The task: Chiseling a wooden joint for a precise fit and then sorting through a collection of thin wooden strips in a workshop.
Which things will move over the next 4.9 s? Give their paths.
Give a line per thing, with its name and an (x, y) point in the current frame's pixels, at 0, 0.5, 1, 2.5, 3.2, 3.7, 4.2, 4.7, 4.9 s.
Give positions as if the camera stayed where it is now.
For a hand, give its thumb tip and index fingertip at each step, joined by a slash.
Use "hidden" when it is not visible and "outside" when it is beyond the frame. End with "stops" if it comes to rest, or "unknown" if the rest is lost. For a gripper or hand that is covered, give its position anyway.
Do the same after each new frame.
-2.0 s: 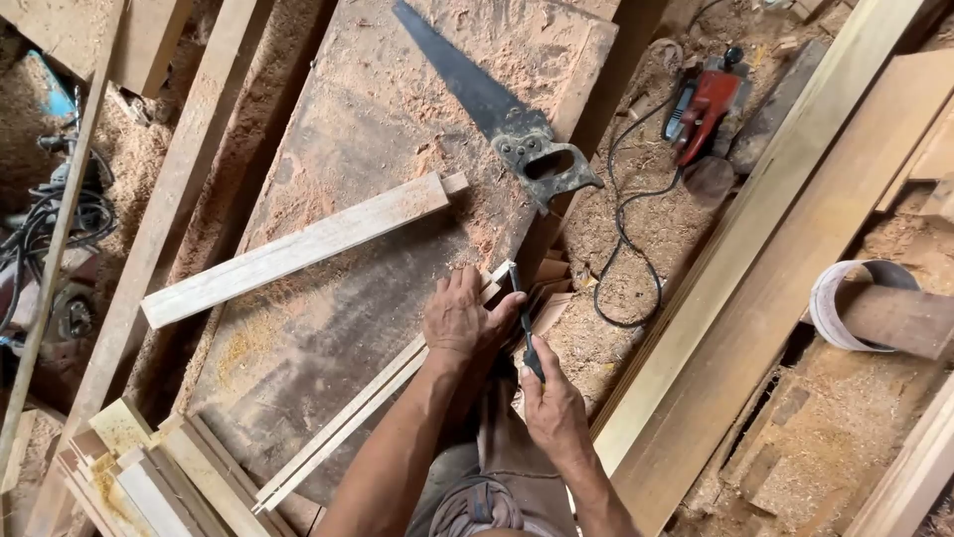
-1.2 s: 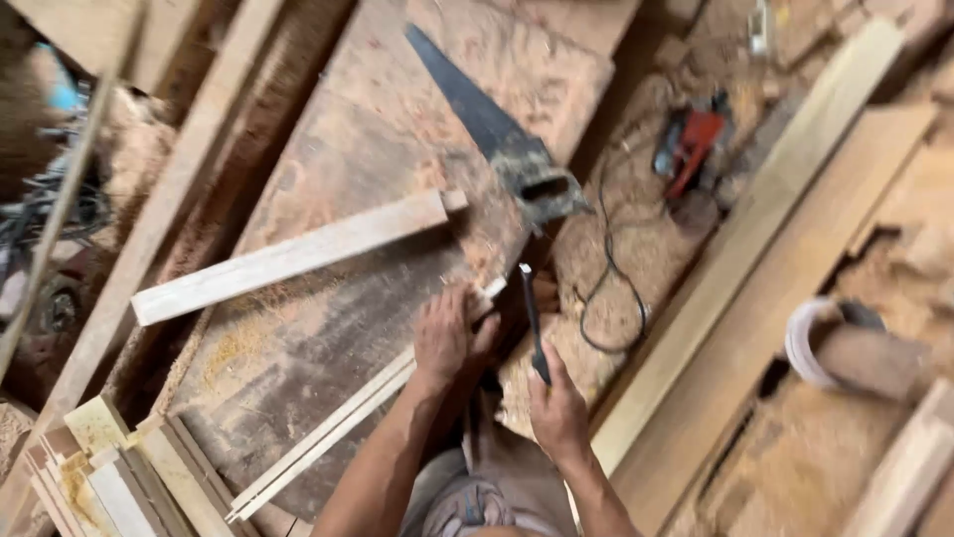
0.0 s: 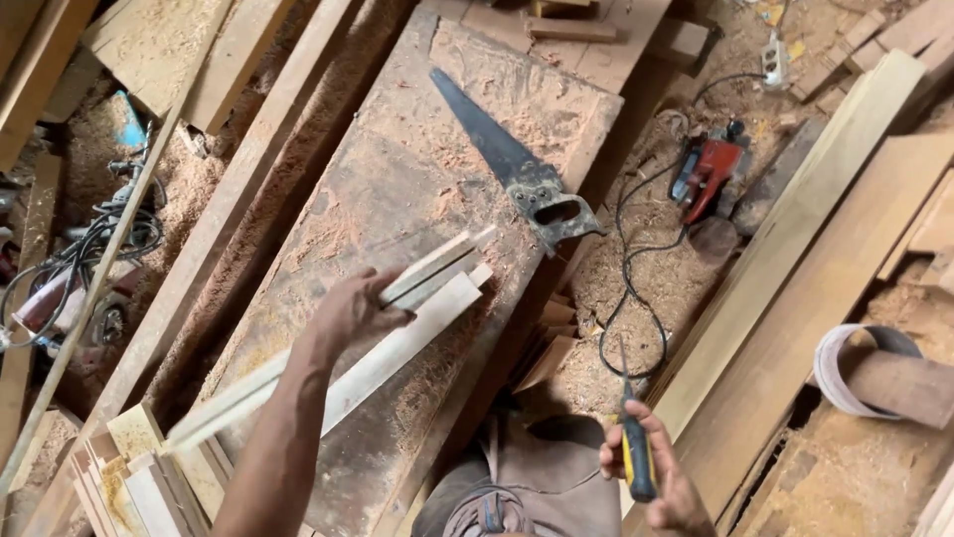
chisel with black and yellow handle: (632, 425) (662, 378) (623, 294) (573, 223) (555, 239) (552, 241) (560, 254) (533, 279) (518, 286)
pale grooved wooden rail with tenon: (320, 346) (357, 384) (365, 389) (362, 381) (363, 385) (365, 385) (364, 381) (358, 383) (356, 386)
left hand: (413, 317)/(410, 265) (434, 340)/(417, 342) (448, 356)/(428, 337) (453, 326)/(425, 333) (446, 348)/(428, 331) (448, 345)/(428, 331) (450, 338)/(424, 329) (445, 340)/(423, 328) (445, 344)/(424, 328)
right hand: (653, 517)/(629, 407) (648, 389)/(671, 361) (657, 255)/(664, 261) (602, 175)/(593, 208) (580, 196)/(577, 205) (583, 195)/(569, 217) (589, 218)/(590, 233) (523, 262)/(541, 264) (492, 276)/(513, 285)

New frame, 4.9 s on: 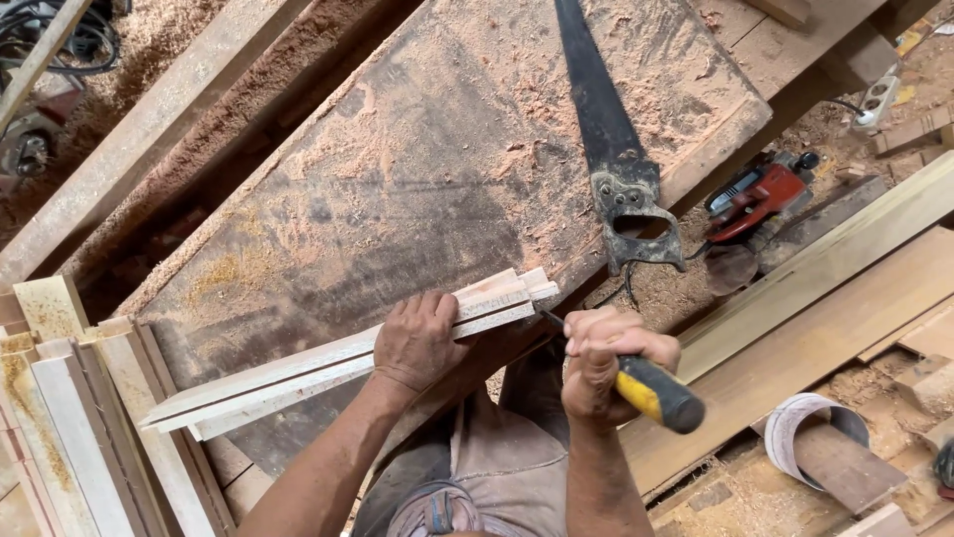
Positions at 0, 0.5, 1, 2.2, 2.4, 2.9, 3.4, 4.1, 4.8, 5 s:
chisel with black and yellow handle: (626, 370) (699, 374) (663, 451) (710, 422) (712, 367) (667, 316) (684, 304) (668, 304) (706, 338) (675, 375)
pale grooved wooden rail with tenon: (349, 358) (350, 360) (335, 388) (350, 360) (355, 358) (361, 357) (361, 358) (356, 359) (356, 356) (360, 369)
left hand: (464, 338)/(447, 316) (479, 338)/(448, 315) (488, 323)/(469, 304) (456, 349)/(446, 316) (461, 347)/(446, 317) (464, 348)/(450, 319) (467, 347)/(451, 318) (464, 346)/(450, 317) (467, 344)/(450, 315) (468, 339)/(447, 314)
right hand: (600, 350)/(612, 357) (676, 319)/(690, 337) (679, 447)/(667, 421) (775, 401)/(753, 405) (789, 345)/(746, 353) (706, 279)/(699, 291) (747, 279)/(691, 299) (725, 272)/(675, 292) (794, 329)/(734, 316) (669, 379)/(677, 343)

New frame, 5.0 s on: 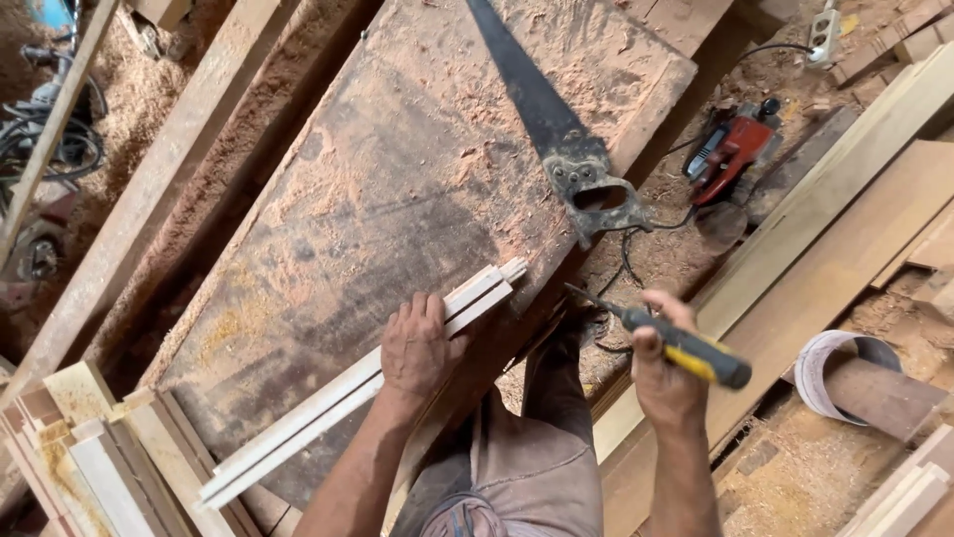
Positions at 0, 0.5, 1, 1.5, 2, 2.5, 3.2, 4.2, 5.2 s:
chisel with black and yellow handle: (645, 324) (548, 376) (518, 361) (515, 362) (513, 362) (505, 363) (514, 359) (530, 367) (515, 362)
pale grooved wooden rail with tenon: (364, 386) (368, 384) (386, 353) (390, 342) stops
left hand: (461, 339)/(435, 319) (508, 314)/(485, 266) (527, 310)/(505, 266) (527, 315)/(500, 261) (525, 317)/(501, 262) (527, 307)/(500, 261) (526, 308)/(498, 260) (525, 313)/(498, 261) (526, 296)/(496, 264)
right hand: (636, 326)/(645, 295) (518, 422)/(537, 397) (511, 385)/(524, 349) (506, 387)/(520, 351) (501, 385)/(516, 350) (495, 381)/(512, 349) (505, 378)/(521, 344) (526, 391)/(535, 353) (507, 379)/(526, 349)

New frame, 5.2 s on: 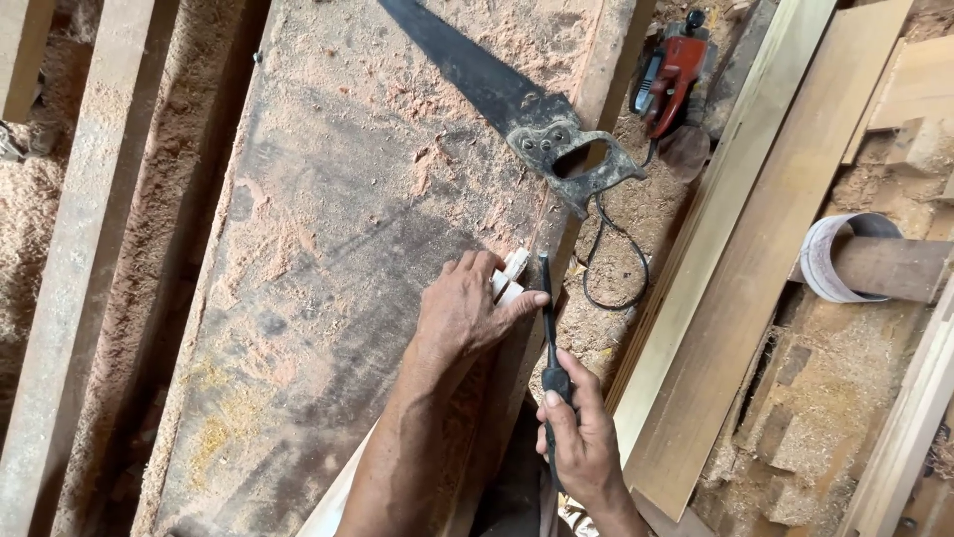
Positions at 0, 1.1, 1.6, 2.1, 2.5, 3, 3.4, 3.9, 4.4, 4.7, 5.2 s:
chisel with black and yellow handle: (553, 373) (543, 335) (555, 378) (560, 374) (561, 366) (556, 374) (568, 332) (591, 382) (591, 383) (596, 385) (589, 382)
pale grooved wooden rail with tenon: (400, 403) (403, 390) (405, 400) (399, 401) (403, 399) (398, 399) (397, 402) (398, 420) (431, 443) (413, 427) (413, 424)
left hand: (543, 298)/(494, 271) (544, 299)/(499, 263) (549, 305)/(497, 261) (548, 301)/(500, 260) (545, 298)/(497, 261) (544, 296)/(499, 263) (544, 298)/(496, 259) (506, 308)/(486, 304) (531, 343)/(509, 311) (512, 335)/(506, 263) (487, 318)/(528, 267)
right hand: (552, 396)/(559, 354) (543, 354)/(544, 316) (554, 400)/(557, 357) (556, 395)/(557, 349) (558, 387)/(563, 345) (551, 398)/(558, 350) (563, 354)/(573, 313) (584, 405)/(593, 360) (586, 405)/(591, 363) (590, 411)/(594, 367) (582, 407)/(588, 362)

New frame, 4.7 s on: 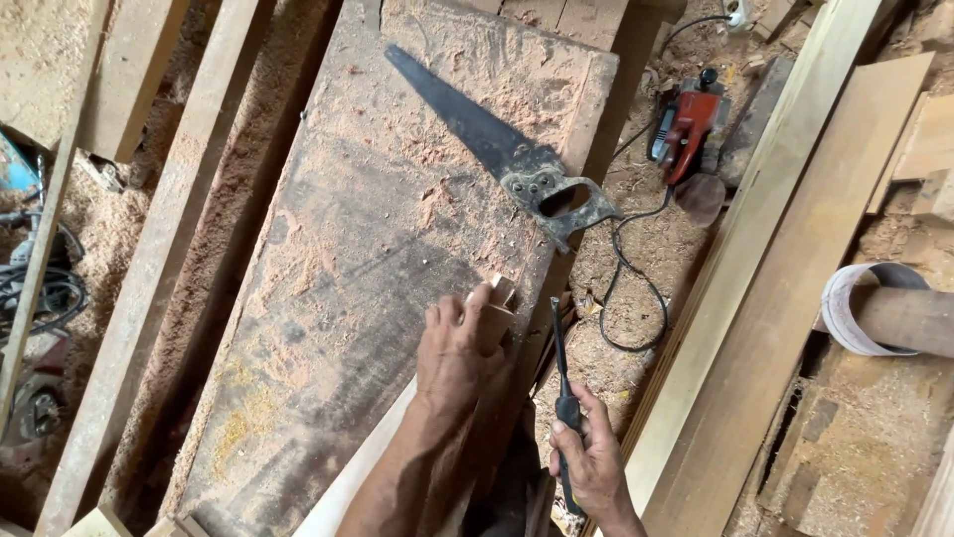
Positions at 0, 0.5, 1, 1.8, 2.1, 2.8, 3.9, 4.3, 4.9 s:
chisel with black and yellow handle: (566, 403) (559, 398) (539, 395) (533, 391) (532, 393) (531, 390) (534, 387) (526, 330) (556, 395)
pale grooved wooden rail with tenon: (394, 425) (393, 421) (384, 419) (393, 400) (392, 401) (392, 398) (388, 398) (382, 393) (392, 415)
left hand: (493, 352)/(484, 285) (468, 333)/(505, 290) (486, 325)/(469, 321) (511, 310)/(488, 285) (523, 322)/(485, 291) (531, 324)/(488, 301) (527, 320)/(488, 299) (515, 299)/(483, 283) (511, 316)/(474, 294)
right hand: (557, 425)/(568, 386) (549, 420)/(561, 381) (536, 416)/(545, 377) (529, 408)/(538, 373) (528, 412)/(537, 374) (526, 403)/(532, 369) (528, 400)/(536, 365) (520, 338)/(525, 314) (552, 409)/(556, 380)

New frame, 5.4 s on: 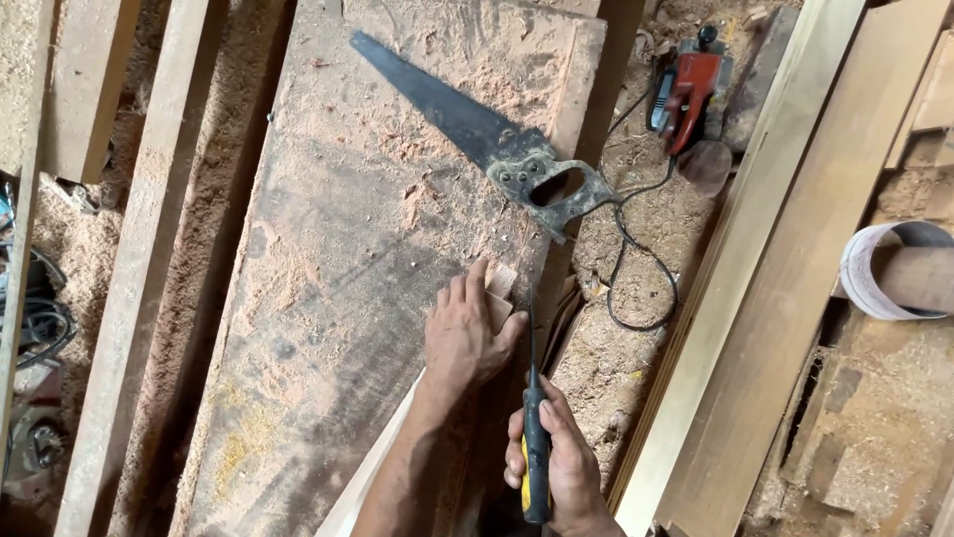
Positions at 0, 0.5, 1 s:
chisel with black and yellow handle: (534, 400) (508, 397) (499, 388)
pale grooved wooden rail with tenon: (401, 421) (399, 407) (395, 399)
left hand: (517, 307)/(482, 261) (497, 297)/(485, 292) (512, 304)/(479, 298)
right hand: (543, 406)/(529, 376) (516, 402)/(516, 362) (506, 397)/(510, 356)

